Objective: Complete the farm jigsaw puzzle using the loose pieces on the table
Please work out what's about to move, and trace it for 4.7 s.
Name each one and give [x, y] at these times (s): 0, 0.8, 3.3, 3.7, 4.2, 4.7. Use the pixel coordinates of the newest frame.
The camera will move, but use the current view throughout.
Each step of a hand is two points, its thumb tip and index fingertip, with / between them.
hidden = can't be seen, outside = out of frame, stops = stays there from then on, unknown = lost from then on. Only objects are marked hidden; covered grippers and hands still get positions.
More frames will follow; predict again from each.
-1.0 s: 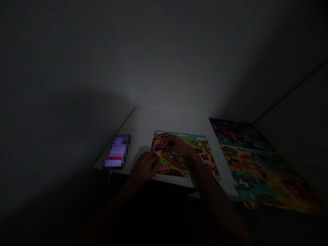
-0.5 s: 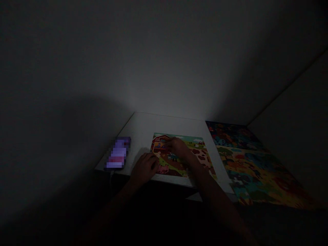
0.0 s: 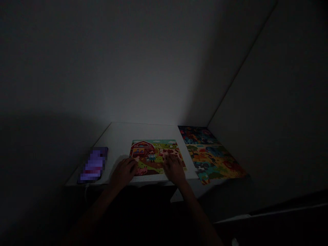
farm jigsaw puzzle with red barn: [156, 156] [156, 156] hidden [164, 161] stops
yellow safari jigsaw puzzle: [214, 161] [214, 161] [211, 156] [210, 155] [207, 154] [198, 152]
left hand: [135, 165]/[138, 163] [144, 163]/[148, 159] unknown
right hand: [164, 163]/[164, 156] [166, 166]/[167, 159] [197, 174]/[200, 165] [194, 169]/[197, 162] [196, 146]/[197, 151] [190, 133]/[195, 132]

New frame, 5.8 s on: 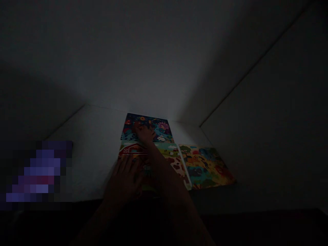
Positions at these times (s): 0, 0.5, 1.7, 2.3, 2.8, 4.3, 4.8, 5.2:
farm jigsaw puzzle with red barn: [152, 165] [152, 165] [181, 164] [203, 162] [203, 164] [211, 164] stops
dark blue forest jigsaw puzzle: [147, 128] [149, 127] [149, 127] [149, 127] [149, 127] [141, 151] [144, 144] [146, 142]
yellow safari jigsaw puzzle: [206, 166] [208, 163] [194, 133] stops
left hand: [142, 172]/[140, 159] [143, 171]/[141, 158] [175, 168]/[172, 157] [203, 166]/[196, 155] [191, 156]/[189, 148] [119, 137]/[123, 140] [127, 128]/[126, 131] [125, 123]/[124, 127]
right hand: [136, 126]/[144, 125] [205, 165]/[206, 158] [189, 162]/[189, 154] [210, 160]/[210, 153] [213, 165]/[208, 159] [167, 140]/[164, 145] [166, 133]/[166, 136] unknown

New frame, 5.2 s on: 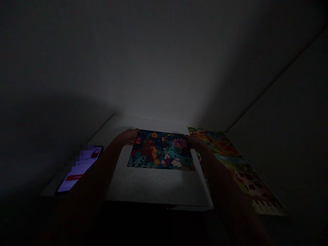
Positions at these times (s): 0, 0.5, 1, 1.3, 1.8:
left hand: [141, 131]/[141, 134] [145, 129]/[144, 133] [146, 130]/[144, 129] [144, 128]/[143, 128] [149, 133]/[148, 128]

